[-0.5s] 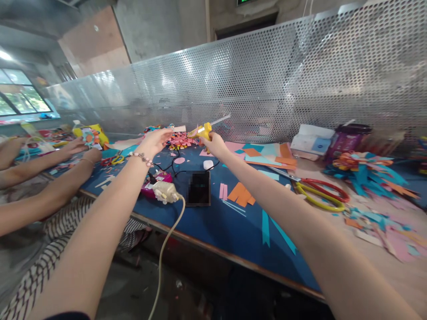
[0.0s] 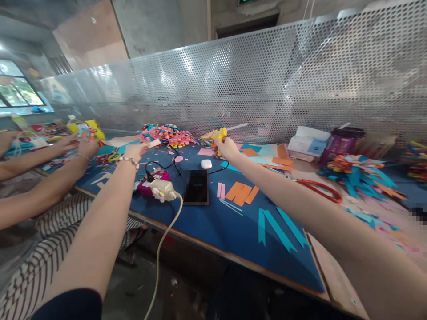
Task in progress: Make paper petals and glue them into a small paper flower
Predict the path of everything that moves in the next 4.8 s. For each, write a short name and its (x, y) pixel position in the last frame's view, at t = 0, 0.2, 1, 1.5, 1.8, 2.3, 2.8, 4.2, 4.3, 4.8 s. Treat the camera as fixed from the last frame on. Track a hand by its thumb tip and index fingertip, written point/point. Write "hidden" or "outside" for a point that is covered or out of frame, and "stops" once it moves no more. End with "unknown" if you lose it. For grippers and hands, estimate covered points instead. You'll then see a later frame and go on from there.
yellow hot glue gun: (218, 135) (235, 137) (278, 154) (282, 163) (280, 164) stops
thin pale blue paper strip loop: hidden hidden (235, 139) (240, 155) (244, 156) stops
right hand: (213, 138)/(216, 141) (228, 139)/(228, 141) (265, 168)/(264, 166) (268, 171)/(270, 179) (267, 173)/(269, 180) (266, 174)/(269, 180) stops

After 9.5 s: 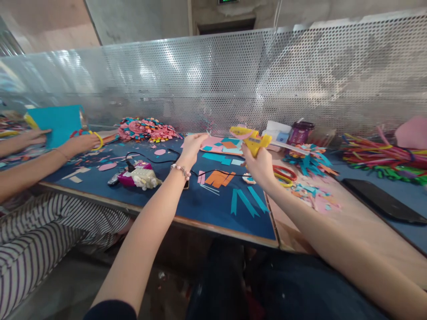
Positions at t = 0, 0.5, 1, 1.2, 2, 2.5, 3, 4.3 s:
yellow hot glue gun: (252, 138) (204, 147) (168, 153) stops
thin pale blue paper strip loop: (209, 132) (185, 120) (199, 123) (220, 134) (242, 156) (242, 159) stops
left hand: (208, 135)/(209, 135) (186, 122)/(186, 123) (200, 126)/(198, 128) (220, 138)/(218, 139) (241, 159)/(242, 159) (241, 161)/(241, 162) stops

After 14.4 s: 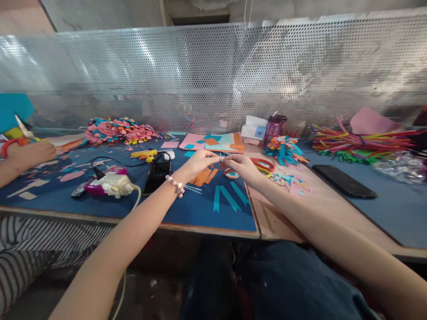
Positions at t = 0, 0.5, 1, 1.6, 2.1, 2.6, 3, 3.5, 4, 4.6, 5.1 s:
left hand: (222, 158)/(222, 162) (223, 160)/(222, 161) (222, 158)/(222, 161) (222, 156)/(221, 160) (222, 156)/(222, 159) (223, 156)/(223, 160) (222, 155)/(221, 159) (223, 156)/(223, 159) (221, 151)/(221, 153) stops

